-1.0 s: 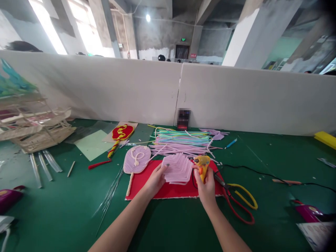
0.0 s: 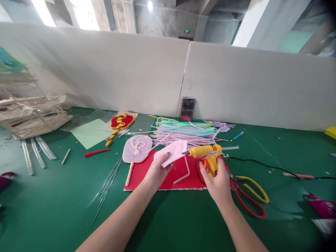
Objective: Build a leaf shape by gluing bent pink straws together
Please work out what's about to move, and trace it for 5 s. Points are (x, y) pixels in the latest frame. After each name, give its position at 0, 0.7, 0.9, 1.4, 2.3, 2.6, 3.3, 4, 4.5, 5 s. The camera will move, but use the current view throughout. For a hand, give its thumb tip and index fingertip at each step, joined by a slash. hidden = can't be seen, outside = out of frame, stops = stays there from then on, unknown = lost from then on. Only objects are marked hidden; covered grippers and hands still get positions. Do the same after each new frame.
yellow hot glue gun: (207, 154) (200, 156) (200, 156) (200, 156) (200, 156) (202, 155) (207, 154) (211, 152) stops
right hand: (201, 164)/(208, 159) (199, 167)/(203, 159) (199, 167)/(203, 159) (200, 167)/(203, 158) (201, 167)/(204, 159) (202, 166)/(205, 159) (206, 165)/(209, 157) (210, 164)/(213, 157) stops

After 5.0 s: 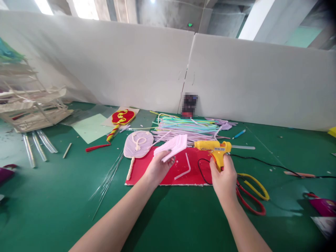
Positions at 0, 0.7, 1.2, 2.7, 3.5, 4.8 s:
pink leaf-shaped straw panel: (172, 146) (173, 147) (175, 147) (177, 148) (167, 145) (165, 143)
yellow hot glue gun: (215, 148) (217, 148) (218, 148) (221, 147) (199, 156) (226, 148)
right hand: (213, 160)/(216, 155) (214, 159)/(217, 154) (215, 159)/(217, 154) (218, 159)/(220, 154) (201, 166)/(204, 156) (218, 157)/(227, 155)

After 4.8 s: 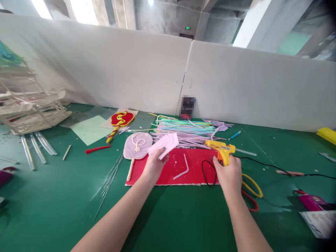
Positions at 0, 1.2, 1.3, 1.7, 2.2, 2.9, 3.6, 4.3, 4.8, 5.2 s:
pink leaf-shaped straw panel: (164, 144) (167, 159) (168, 161) (172, 161) stops
single bent pink straw: (187, 170) (191, 172) (192, 173) (198, 179) (189, 179) (186, 179) (186, 174) (187, 171) stops
left hand: (166, 150)/(164, 148) (167, 165)/(167, 157) (169, 168)/(168, 160) (170, 166)/(165, 162) (175, 182)/(174, 181) (177, 184)/(179, 174) (183, 177)/(183, 175) stops
right hand: (215, 157)/(223, 155) (192, 171)/(192, 171) (193, 171)/(193, 171) (197, 176)/(200, 177) (189, 174)/(192, 177) (187, 175)/(188, 178) (187, 173)/(189, 176) (190, 165)/(190, 164) stops

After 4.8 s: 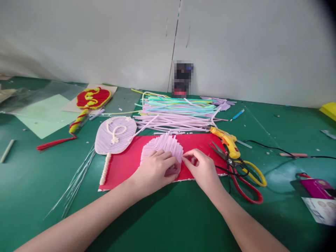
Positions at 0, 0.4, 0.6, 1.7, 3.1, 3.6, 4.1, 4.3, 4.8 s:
pink leaf-shaped straw panel: (162, 153) (163, 153) (162, 154) (164, 155) (162, 157) (163, 156) (170, 160) (174, 165) (199, 188)
single bent pink straw: (181, 165) (180, 166) (181, 167) (177, 173) (179, 173) hidden hidden hidden hidden
left hand: (175, 171)/(175, 171) (175, 172)/(176, 171) (175, 172)/(176, 171) (158, 172)/(161, 174) (151, 145)/(152, 148) (149, 146)/(146, 145) (158, 146)/(158, 146) (162, 150)/(163, 151) (154, 141)/(157, 139)
right hand: (185, 159)/(184, 158) (185, 158)/(184, 158) (186, 156)/(185, 156) (177, 171)/(178, 173) (183, 161)/(183, 164) (192, 153)/(190, 162) (201, 147)/(189, 150) (200, 148)/(185, 154) (223, 146)/(213, 163)

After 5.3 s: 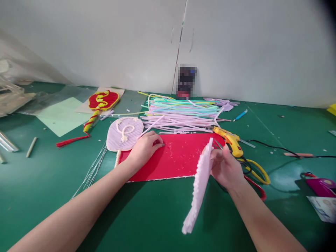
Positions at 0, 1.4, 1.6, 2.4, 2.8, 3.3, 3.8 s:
pink leaf-shaped straw panel: (200, 185) (185, 154) (183, 154) stops
left hand: (163, 143)/(162, 146) (170, 150)/(170, 146) (171, 152)/(167, 143) (162, 151)/(165, 147) (170, 158)/(174, 155) (179, 171)/(184, 171) (179, 173)/(183, 172)
right hand: (224, 145)/(207, 160) (214, 139)/(194, 136) (211, 140)/(192, 136) (202, 147)/(198, 152) (202, 157)/(202, 172) (188, 168)/(190, 190) (185, 166)/(188, 188)

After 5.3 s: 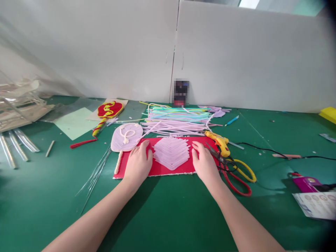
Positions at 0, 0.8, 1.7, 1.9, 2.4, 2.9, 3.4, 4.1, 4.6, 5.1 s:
left hand: (150, 150)/(152, 143) (150, 153)/(154, 143) (156, 153)/(156, 140) (160, 157)/(161, 144) (168, 166)/(169, 149) (168, 166)/(169, 149) (161, 159)/(160, 143) (149, 151)/(153, 149) (152, 153)/(154, 152) (151, 153)/(154, 153)
right hand: (194, 150)/(192, 143) (193, 151)/(192, 141) (187, 152)/(184, 139) (182, 155)/(178, 144) (170, 175)/(170, 151) (171, 173)/(171, 150) (167, 178)/(165, 156) (166, 176)/(162, 159) stops

